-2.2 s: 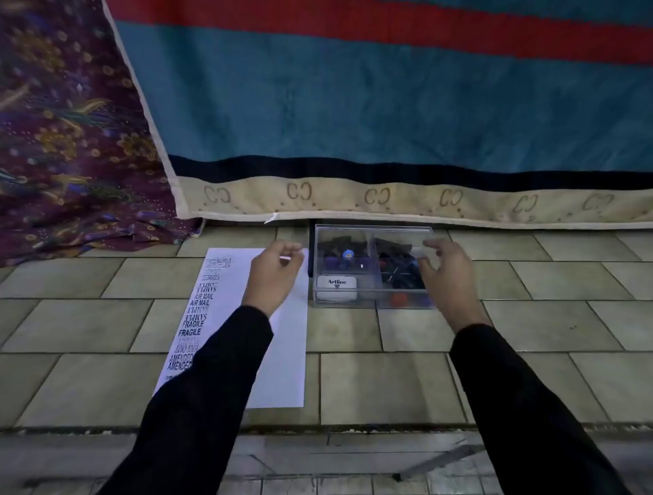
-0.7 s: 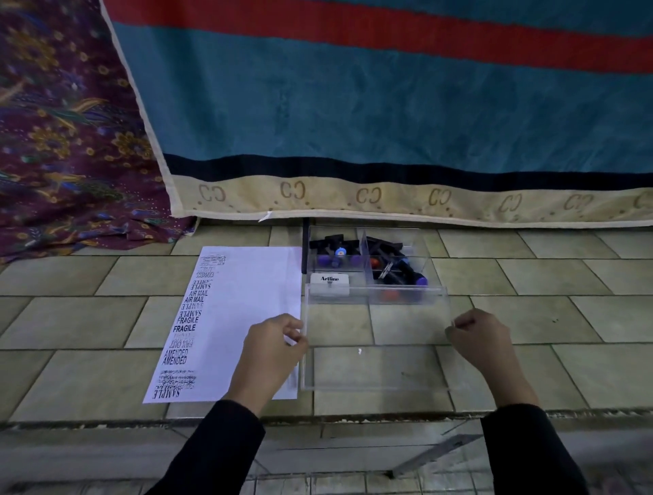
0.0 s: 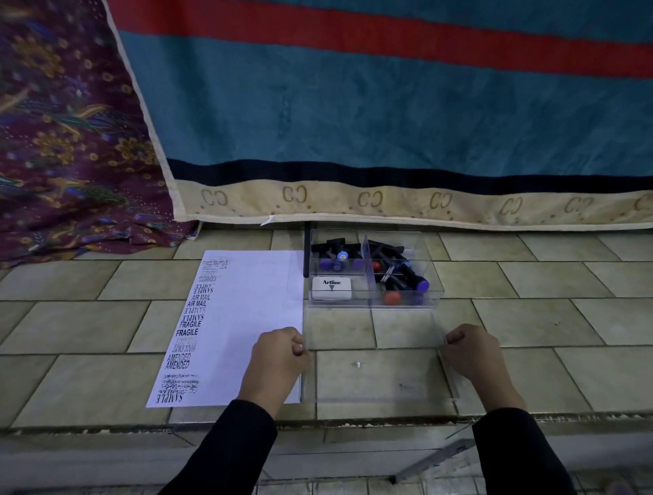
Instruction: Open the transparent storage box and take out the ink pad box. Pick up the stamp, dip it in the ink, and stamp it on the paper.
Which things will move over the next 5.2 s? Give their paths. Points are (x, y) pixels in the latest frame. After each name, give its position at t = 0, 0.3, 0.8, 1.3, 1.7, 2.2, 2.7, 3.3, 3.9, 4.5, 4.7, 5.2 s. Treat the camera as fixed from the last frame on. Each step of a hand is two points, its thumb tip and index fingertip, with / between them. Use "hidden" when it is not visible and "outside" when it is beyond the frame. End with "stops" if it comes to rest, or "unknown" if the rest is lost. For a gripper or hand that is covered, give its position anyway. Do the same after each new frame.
transparent box lid: (380, 359) (358, 357) stops
Artline ink pad: (332, 287) (332, 287) (332, 287) (329, 288) (335, 261) (337, 328) (332, 324) (330, 327) (326, 330) (327, 324) (326, 324) (317, 325)
left hand: (298, 352)/(305, 349) (293, 332)/(293, 327) (274, 344)/(278, 331) (271, 342)/(277, 331) (270, 340)/(277, 329) (270, 342)/(277, 330) (275, 336)/(280, 326) (285, 335)/(284, 320) (315, 347)/(312, 311) (314, 346)/(307, 316) (314, 346)/(307, 320) (309, 335)/(309, 320)
right hand: (445, 346)/(446, 347) (425, 312)/(428, 301) (340, 268)/(339, 267) (337, 284)/(340, 278) (342, 258)/(344, 248) (344, 322)/(345, 314) (340, 314)/(336, 306) (329, 334)/(331, 304) (334, 343)/(329, 319) (341, 298)/(342, 298) (343, 295)/(343, 294) (418, 276)/(429, 267)

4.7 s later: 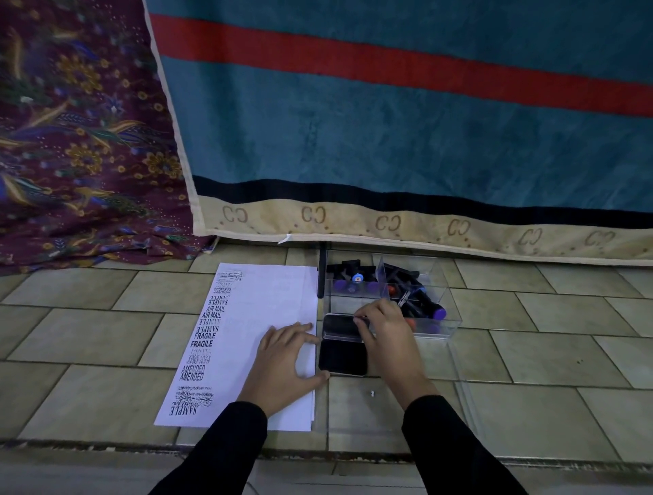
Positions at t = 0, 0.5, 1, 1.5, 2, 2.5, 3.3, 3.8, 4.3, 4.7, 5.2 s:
large purple-topped stamp: (432, 309) (432, 309) (431, 292) (355, 325) (340, 337) (339, 336) (206, 403) (203, 405) (311, 334) (346, 344) (342, 345)
left hand: (327, 371)/(321, 343) (323, 359)/(322, 343) (304, 349)/(314, 333) (193, 334)/(201, 322) (190, 344)/(196, 337) stops
right hand: (358, 319)/(358, 319) (435, 303)/(446, 295) (437, 296)/(445, 286) (353, 328)/(351, 310) (336, 340)/(331, 318) (338, 339)/(333, 317) (204, 403)/(199, 379) (203, 403)/(196, 379) (307, 334)/(307, 315) (340, 349)/(337, 328) (336, 351)/(333, 331)

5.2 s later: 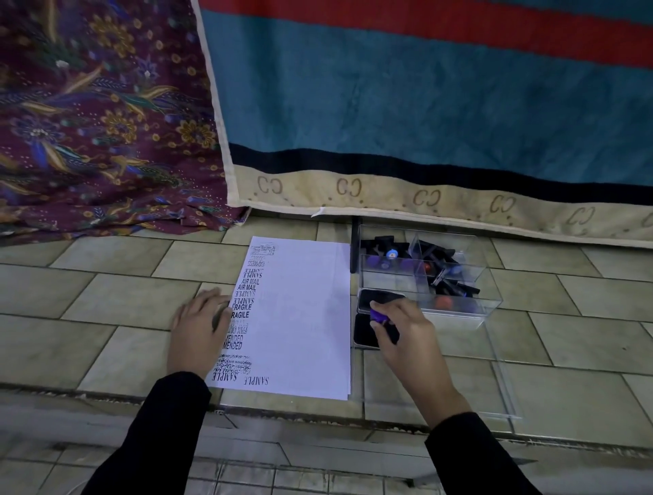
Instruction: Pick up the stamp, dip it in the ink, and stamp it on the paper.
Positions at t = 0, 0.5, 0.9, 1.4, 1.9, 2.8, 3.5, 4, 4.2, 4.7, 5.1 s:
large purple-topped stamp: (379, 319) (287, 343) (254, 354) (250, 361) (273, 342) (420, 335) stops
blue-topped stamp: hidden hidden hidden hidden hidden (449, 272) (449, 271) (442, 259) (403, 298) (383, 315) (381, 316)
right hand: (373, 325)/(370, 305) (282, 344)/(278, 323) (251, 352)/(246, 330) (249, 357)/(245, 338) (269, 342)/(269, 325) (413, 354)/(415, 343) (464, 284)/(469, 276) (435, 266)/(433, 252) (396, 303)/(392, 280) (376, 321)/(374, 310) (375, 321)/(373, 312)

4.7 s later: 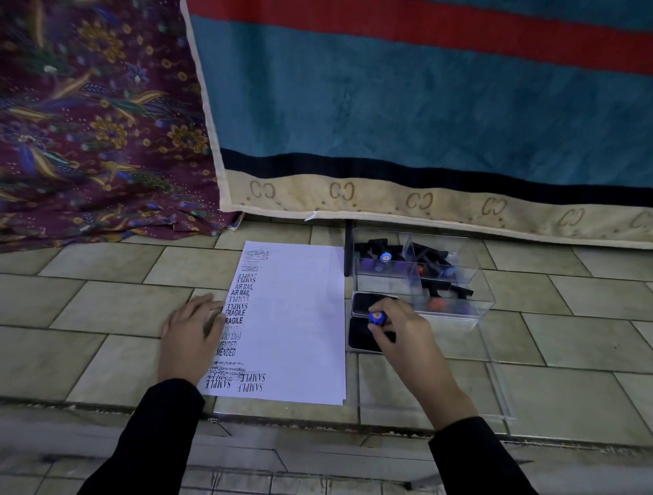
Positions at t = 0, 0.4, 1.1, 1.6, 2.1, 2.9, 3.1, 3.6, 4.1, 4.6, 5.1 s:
blue-topped stamp: (377, 319) (376, 320) (249, 352) (280, 326) (376, 315) (373, 317) (355, 313) (250, 340) (247, 348) (248, 352) (407, 301)
right hand: (371, 325)/(369, 314) (369, 325)/(368, 316) (250, 350)/(247, 339) (278, 327)/(277, 318) (370, 318)/(369, 308) (369, 322)/(367, 314) (353, 314)/(354, 306) (249, 338)/(249, 330) (249, 340)/(247, 336) (248, 349)/(247, 344) (412, 305)/(413, 283)

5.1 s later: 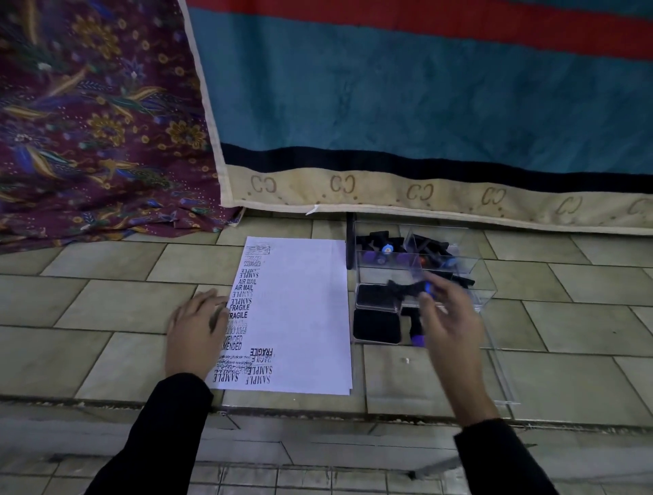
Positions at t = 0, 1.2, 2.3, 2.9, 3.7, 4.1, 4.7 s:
blue-topped stamp: (412, 290) (440, 327) stops
small violet-topped stamp: (461, 281) (458, 280) (398, 293) (382, 310) (261, 328) (250, 333) (292, 294)
right hand: (416, 295)/(417, 272) (467, 279)/(476, 276) (387, 301)/(388, 284) (379, 316)/(372, 298) (259, 325)/(252, 313) (249, 329)/(241, 319) (300, 292)/(297, 280)

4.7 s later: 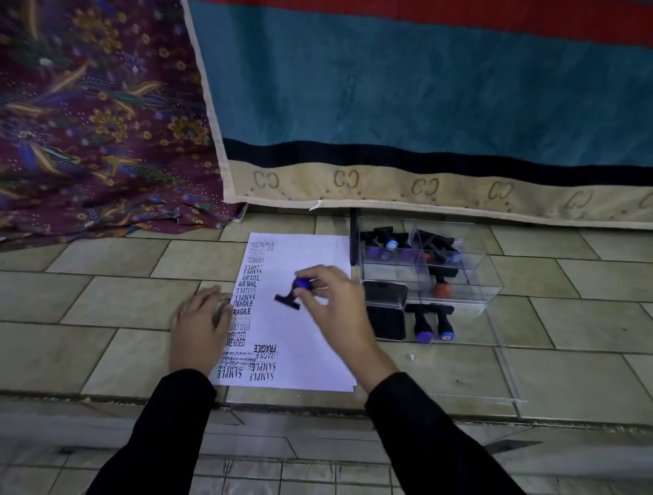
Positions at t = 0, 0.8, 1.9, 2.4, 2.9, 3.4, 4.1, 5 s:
small violet-topped stamp: (296, 291) (381, 306) (269, 317) (256, 325) (253, 334) (282, 304) (464, 319) (466, 321)
right hand: (304, 289)/(301, 277) (377, 308)/(375, 297) (267, 315)/(263, 300) (255, 322)/(250, 310) (255, 329)/(252, 325) (282, 305)/(281, 289) (463, 332)/(465, 318) (444, 270)/(456, 273)

